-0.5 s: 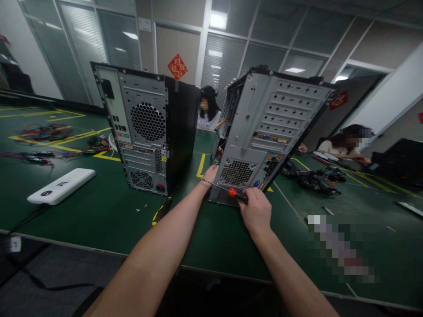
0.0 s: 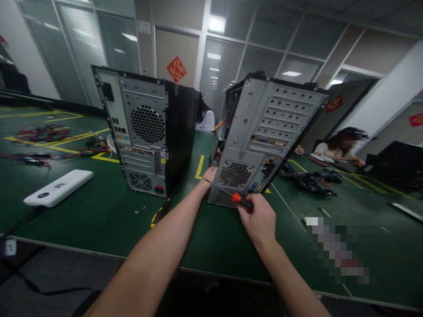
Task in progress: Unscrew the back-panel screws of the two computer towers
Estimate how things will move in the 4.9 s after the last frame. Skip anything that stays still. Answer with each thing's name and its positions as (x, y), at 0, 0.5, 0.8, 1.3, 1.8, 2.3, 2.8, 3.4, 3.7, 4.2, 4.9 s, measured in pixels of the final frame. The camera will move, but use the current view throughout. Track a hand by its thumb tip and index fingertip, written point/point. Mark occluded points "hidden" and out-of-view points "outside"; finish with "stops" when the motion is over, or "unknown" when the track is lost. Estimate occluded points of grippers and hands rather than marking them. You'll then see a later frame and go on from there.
red and black screwdriver: (239, 199) (241, 249) (237, 241) (233, 235) (231, 234) (226, 233) stops
right hand: (240, 201)/(244, 205) (240, 253)/(242, 245) (234, 247)/(237, 237) (232, 241)/(234, 232) (231, 239)/(232, 231) (223, 241)/(228, 232) (224, 237)/(234, 236) (221, 241)/(226, 229) (224, 244)/(228, 238) (223, 243)/(228, 236) (222, 244)/(232, 237)

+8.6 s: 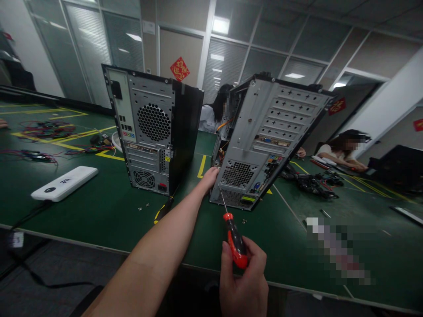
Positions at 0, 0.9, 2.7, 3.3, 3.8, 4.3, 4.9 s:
right hand: (227, 244)/(239, 236) (228, 243)/(236, 237) (231, 242)/(240, 234) (235, 242)/(246, 231) (224, 244)/(230, 231) (228, 245)/(228, 234) (227, 242)/(234, 236)

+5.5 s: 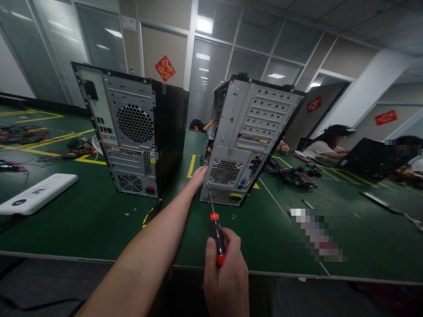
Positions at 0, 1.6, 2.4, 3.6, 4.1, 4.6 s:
right hand: (213, 239)/(217, 230) (220, 242)/(217, 227) (222, 242)/(219, 227) (216, 236)/(219, 234) (221, 240)/(223, 233) (219, 234)/(224, 228)

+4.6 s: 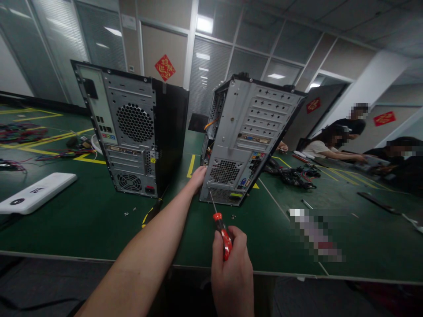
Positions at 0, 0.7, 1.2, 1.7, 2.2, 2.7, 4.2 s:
right hand: (219, 233)/(224, 228) (219, 237)/(219, 232) (216, 233)/(218, 229) (217, 236)/(216, 231) (213, 232)/(219, 228) (219, 237)/(216, 234) (216, 234)/(218, 230)

